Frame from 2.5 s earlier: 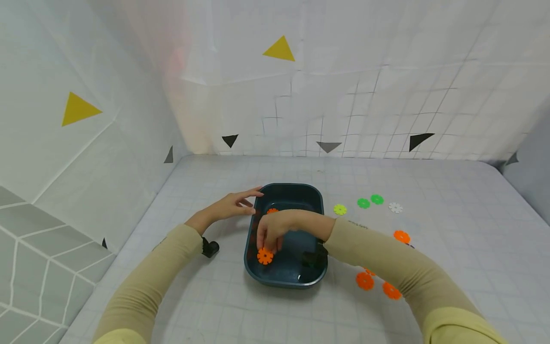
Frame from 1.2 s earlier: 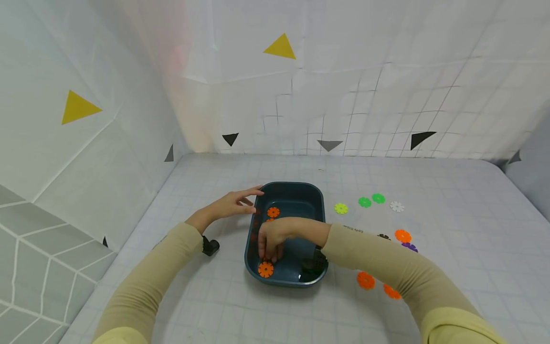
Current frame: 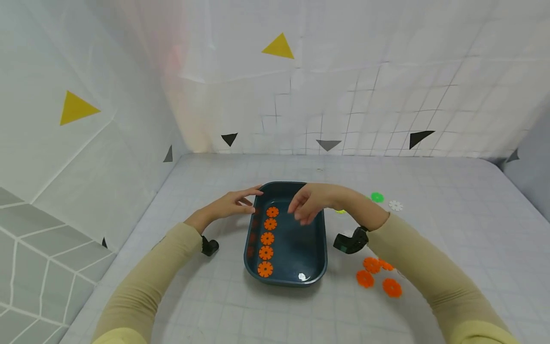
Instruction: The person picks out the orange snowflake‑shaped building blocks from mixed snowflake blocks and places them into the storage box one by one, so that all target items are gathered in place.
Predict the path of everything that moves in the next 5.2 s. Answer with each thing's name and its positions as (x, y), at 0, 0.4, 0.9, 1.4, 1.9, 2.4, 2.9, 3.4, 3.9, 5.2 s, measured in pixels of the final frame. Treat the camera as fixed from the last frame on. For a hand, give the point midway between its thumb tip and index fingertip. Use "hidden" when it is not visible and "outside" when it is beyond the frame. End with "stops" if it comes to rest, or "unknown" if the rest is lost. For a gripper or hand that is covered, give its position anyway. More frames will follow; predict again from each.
orange snowflake block: (401, 235) (401, 235) (401, 235) (401, 235) (401, 235) (401, 235) (401, 234) (401, 233) (402, 232) (386, 219)
right hand: (299, 216) (316, 214) (343, 218) (372, 220) (398, 223) (410, 234) (407, 237) (405, 236) (407, 235) (391, 216)

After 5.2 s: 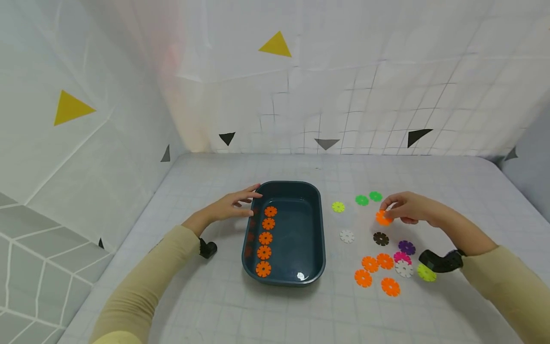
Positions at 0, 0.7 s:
orange snowflake block: (384, 218) (369, 198)
right hand: (389, 215) (374, 197)

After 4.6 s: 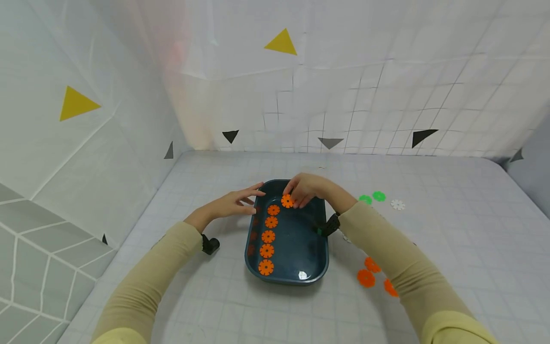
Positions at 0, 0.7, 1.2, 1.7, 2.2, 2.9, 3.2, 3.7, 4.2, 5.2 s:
right hand: (293, 198) (292, 202) (294, 203) (293, 204) (296, 199) (320, 192) (336, 203) (365, 223) (379, 242) (389, 264)

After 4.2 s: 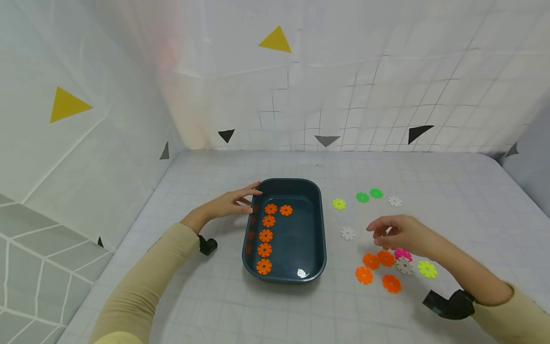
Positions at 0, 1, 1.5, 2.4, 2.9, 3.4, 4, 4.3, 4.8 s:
orange snowflake block: (386, 258) (385, 256) (386, 257) (388, 257) (384, 244) (380, 231) (370, 214) (363, 206) (348, 196)
right hand: (376, 239) (386, 261) (390, 260) (391, 256) (387, 243) (382, 229) (374, 212) (366, 204) (352, 194)

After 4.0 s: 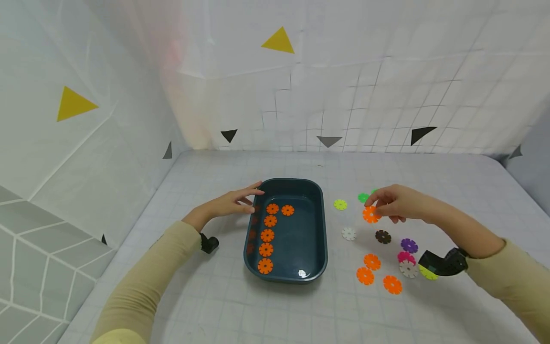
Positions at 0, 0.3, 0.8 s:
orange snowflake block: (371, 214) (364, 206) (349, 197)
right hand: (375, 213) (368, 205) (353, 194)

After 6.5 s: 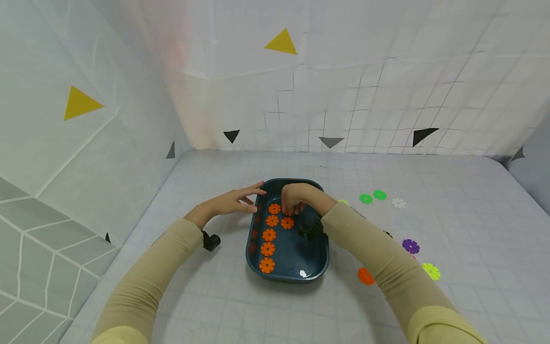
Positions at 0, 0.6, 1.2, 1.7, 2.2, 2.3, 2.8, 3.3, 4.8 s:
right hand: (292, 213) (298, 206) (306, 206) (311, 206) (323, 207) (326, 208) (348, 211) (368, 225) (382, 259)

